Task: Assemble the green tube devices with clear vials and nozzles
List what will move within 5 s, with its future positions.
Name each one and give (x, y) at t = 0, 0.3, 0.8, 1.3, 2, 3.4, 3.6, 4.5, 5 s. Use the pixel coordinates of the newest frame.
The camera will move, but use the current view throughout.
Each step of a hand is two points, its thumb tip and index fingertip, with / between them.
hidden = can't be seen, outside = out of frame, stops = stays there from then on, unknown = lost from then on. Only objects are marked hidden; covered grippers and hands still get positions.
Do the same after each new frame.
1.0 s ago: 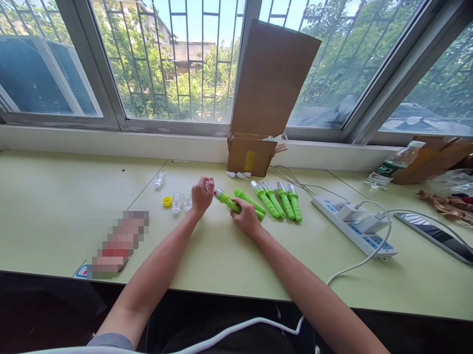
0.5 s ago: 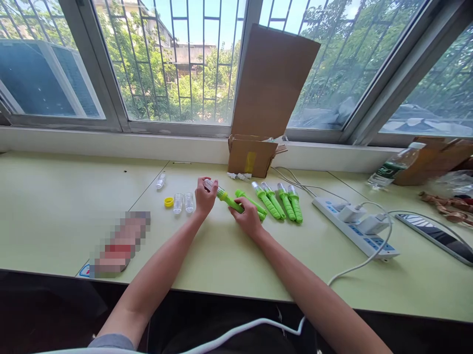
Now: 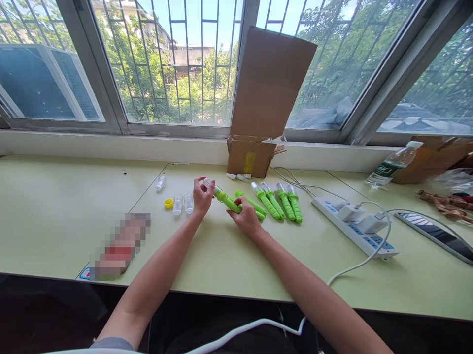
left hand: (216, 182)/(208, 179) (214, 181)/(206, 179) (214, 181)/(207, 178) (215, 181)/(208, 178) (216, 182)/(209, 178) (221, 184)/(216, 180) (221, 181)/(217, 179) (223, 187)/(219, 183) (223, 180)/(219, 183)
right hand: (228, 210)/(233, 203) (230, 205)/(231, 211) (229, 207)/(231, 211) (230, 206)/(232, 211) (228, 206)/(228, 211) (222, 216)/(232, 219) (220, 214)/(230, 218) (217, 214)/(228, 219) (223, 211)/(228, 216)

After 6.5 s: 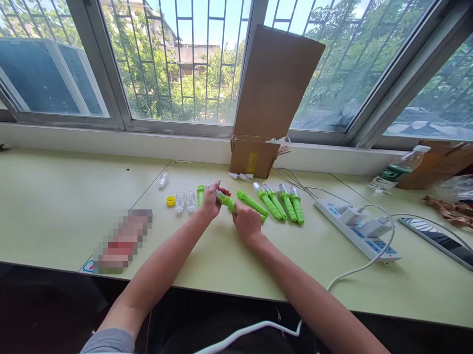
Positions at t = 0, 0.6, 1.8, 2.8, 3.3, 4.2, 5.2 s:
green tube with nozzle: (231, 206) (228, 209) (227, 208) (255, 193) (247, 195) (255, 202) (258, 201)
clear vial cap: (215, 192) (213, 188) (213, 186) (245, 174) (239, 173) (245, 188) (251, 188)
green ribbed tube: (253, 203) (253, 203) (253, 203) (253, 203) (249, 205) (242, 210) hidden
green ribbed tube: (260, 216) (260, 216) (260, 216) (246, 209) (241, 213) (247, 218) (241, 212)
left hand: (223, 180)/(219, 188) (226, 185)/(219, 190) (222, 180)/(222, 189) (245, 222)/(243, 203) (245, 225)/(243, 203) (249, 229)/(244, 209) (246, 220)/(241, 209)
right hand: (235, 212)/(236, 210) (222, 221)/(230, 221) (221, 215)/(226, 219) (252, 197)/(256, 198) (243, 199)/(243, 200) (256, 206)/(256, 200) (248, 200)/(246, 198)

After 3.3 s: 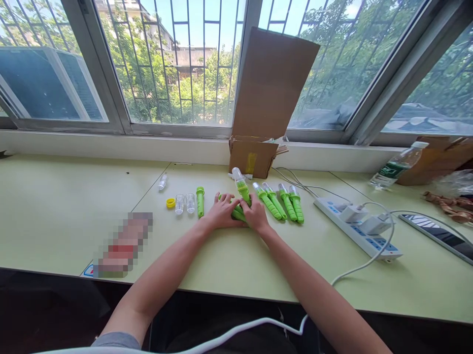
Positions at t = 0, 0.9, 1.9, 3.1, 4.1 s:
green tube with nozzle: (246, 196) (254, 202) (257, 201) (265, 205) (265, 205)
clear vial cap: (237, 174) (244, 188) (250, 188) stops
left hand: (245, 226)/(242, 204) (249, 229)/(244, 209) (245, 221)/(241, 209) (230, 200)/(231, 201) (231, 200)/(231, 203)
right hand: (242, 200)/(242, 200) (255, 206)/(255, 200) (247, 200)/(245, 198) (233, 209)/(235, 212) (233, 210)/(235, 212)

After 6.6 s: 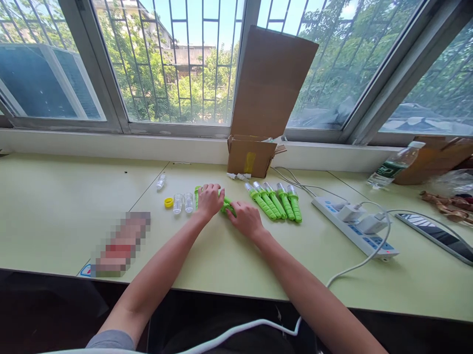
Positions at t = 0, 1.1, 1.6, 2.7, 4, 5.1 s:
green ribbed tube: (225, 201) (212, 190) stops
yellow plastic ring: (169, 202) (169, 202) (170, 200) (220, 181) (215, 192) (219, 192)
left hand: (224, 191)/(222, 191) (173, 188)/(173, 187) (171, 205)/(171, 199) (220, 184)/(219, 185) (222, 193)/(220, 188) (219, 191)/(222, 189)
right hand: (228, 210)/(233, 211) (229, 211)/(233, 211) (229, 211)/(233, 210) (229, 215)/(231, 209) (232, 208)/(234, 199) (232, 208)/(232, 199)

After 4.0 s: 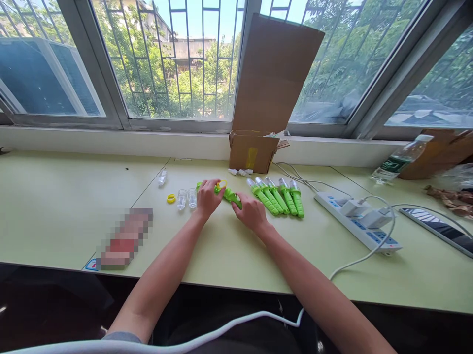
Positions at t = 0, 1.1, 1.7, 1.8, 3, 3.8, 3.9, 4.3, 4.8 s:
yellow plastic ring: (217, 188) (221, 187) (224, 189) (224, 189) (224, 188) (233, 190) (233, 190) (236, 189) (231, 194)
left hand: (224, 189)/(222, 183) (221, 187)/(224, 185) (221, 190)/(228, 185) (221, 189)/(227, 185) (225, 186)/(229, 183) (240, 194)/(234, 189) (240, 194)/(234, 190) (239, 194)/(234, 189) (235, 198)/(228, 197)

